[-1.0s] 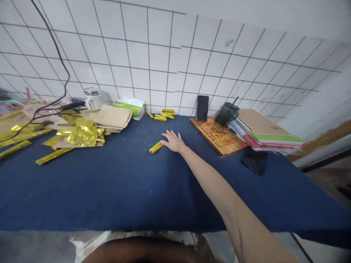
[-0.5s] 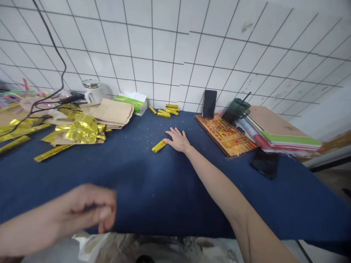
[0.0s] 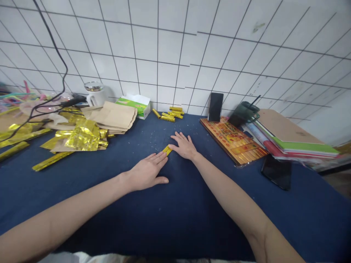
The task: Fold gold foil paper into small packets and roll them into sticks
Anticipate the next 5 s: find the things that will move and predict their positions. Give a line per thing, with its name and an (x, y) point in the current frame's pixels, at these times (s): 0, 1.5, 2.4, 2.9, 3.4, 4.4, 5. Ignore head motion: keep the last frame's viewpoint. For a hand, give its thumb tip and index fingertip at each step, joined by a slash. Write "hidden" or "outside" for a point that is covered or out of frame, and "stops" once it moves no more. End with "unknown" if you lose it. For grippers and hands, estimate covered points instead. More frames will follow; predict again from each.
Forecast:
left hand: (167, 180)/(169, 159) (166, 185)/(165, 163) (166, 185)/(164, 163) (165, 184)/(165, 163) (160, 166)/(163, 157) (169, 171)/(164, 153) (168, 171)/(165, 151)
right hand: (169, 146)/(171, 137) (161, 154)/(166, 136) (165, 144)/(171, 133) (165, 144)/(171, 132) (168, 143)/(174, 133) (169, 160)/(167, 150) (163, 163)/(161, 151)

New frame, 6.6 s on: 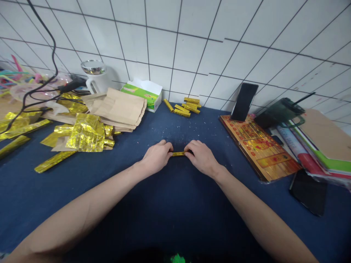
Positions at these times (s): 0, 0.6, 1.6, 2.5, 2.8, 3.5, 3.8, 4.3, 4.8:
folded gold foil paper: (178, 154) (179, 155) (182, 152) (179, 143) (180, 146) (178, 148) (177, 149) (191, 151) (188, 154)
left hand: (170, 153)/(171, 153) (171, 158)/(172, 157) (175, 156)/(180, 158) (187, 148)/(183, 147) (189, 151)/(184, 151) (181, 138)/(176, 146) (177, 134)/(177, 144) (188, 154)/(182, 160) (191, 153)/(188, 164)
right hand: (187, 153)/(186, 155) (187, 154)/(187, 157) (188, 150)/(188, 157) (180, 157)/(187, 165) (181, 156)/(186, 166) (180, 157)/(187, 168) (181, 155)/(185, 167) (199, 139)/(201, 152) (189, 149)/(190, 159)

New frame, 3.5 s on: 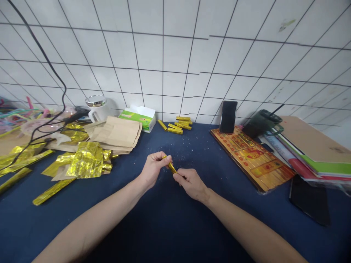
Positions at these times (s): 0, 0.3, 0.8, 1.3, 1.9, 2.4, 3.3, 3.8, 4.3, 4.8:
folded gold foil paper: (171, 166) (170, 167) (184, 167) (181, 171) (181, 173) (181, 171) (181, 167) (183, 163) (191, 173) (180, 168)
left hand: (172, 157)/(169, 164) (169, 153)/(170, 163) (181, 171)/(176, 178) (183, 170)/(182, 181) (182, 174)/(180, 182) (182, 173)/(182, 183) (175, 163)/(174, 173) (169, 159)/(169, 170) (178, 170)/(175, 180) (175, 165)/(173, 175)
right hand: (174, 174)/(182, 186) (175, 173)/(180, 184) (190, 155)/(194, 168) (181, 166)/(184, 176) (181, 165)/(186, 179) (179, 168)/(182, 181) (189, 158)/(193, 173) (177, 170)/(187, 176) (177, 171)/(187, 182) (186, 160)/(191, 177)

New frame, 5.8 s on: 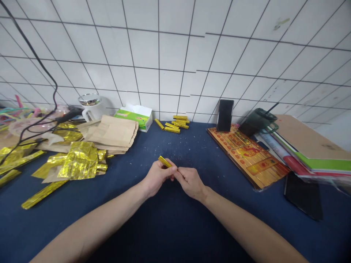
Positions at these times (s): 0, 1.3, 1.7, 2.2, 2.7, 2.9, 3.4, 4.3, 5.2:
folded gold foil paper: (167, 164) (177, 165) (186, 171) (176, 166) (178, 169) (178, 171) (176, 165) (171, 166) (170, 162)
left hand: (179, 168)/(175, 170) (174, 162)/(170, 170) (178, 171)/(177, 178) (173, 163)/(169, 171) (177, 174)/(173, 181) (176, 173)/(173, 180) (170, 162)/(167, 169) (167, 162)/(163, 170) (168, 161)/(168, 157)
right hand: (174, 172)/(174, 182) (184, 159)/(186, 171) (174, 170)/(182, 181) (182, 160)/(188, 174) (176, 168)/(180, 182) (179, 164)/(186, 177) (183, 161)/(188, 174) (177, 169)/(182, 179) (177, 168)/(179, 177)

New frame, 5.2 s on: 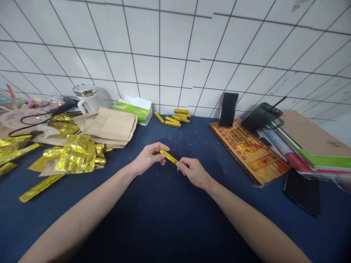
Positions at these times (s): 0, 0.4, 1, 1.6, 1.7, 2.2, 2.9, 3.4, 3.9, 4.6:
folded gold foil paper: (170, 157) (173, 163) (170, 159) (170, 158) (172, 161) (173, 158) (173, 159) (173, 161) (172, 167) (168, 155)
left hand: (168, 156)/(169, 151) (178, 165)/(175, 166) (168, 151)/(168, 155) (169, 150)/(167, 153) (169, 151)/(167, 154) (168, 152)/(165, 148) (169, 153)/(165, 154) (169, 156)/(169, 148) (174, 163)/(173, 165) (166, 152)/(164, 154)
right hand: (178, 163)/(179, 172) (172, 168)/(181, 176) (177, 165)/(180, 175) (175, 164)/(176, 169) (176, 162)/(177, 170) (179, 158)/(180, 170) (178, 161)/(175, 160) (179, 159)/(175, 161) (175, 165)/(173, 167) (185, 153)/(183, 161)

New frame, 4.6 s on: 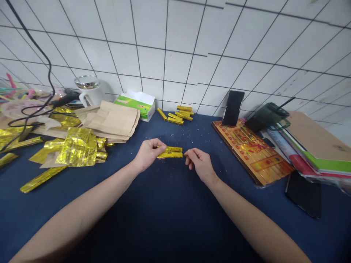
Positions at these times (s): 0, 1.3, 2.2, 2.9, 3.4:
folded gold foil paper: (171, 152) (175, 156) (176, 160) stops
left hand: (168, 149)/(166, 151) (175, 161)/(175, 161) (171, 162)/(177, 155) (174, 161)/(180, 157) (174, 161)/(181, 157)
right hand: (187, 151)/(185, 159) (180, 160)/(179, 162) (182, 156)/(183, 157) stops

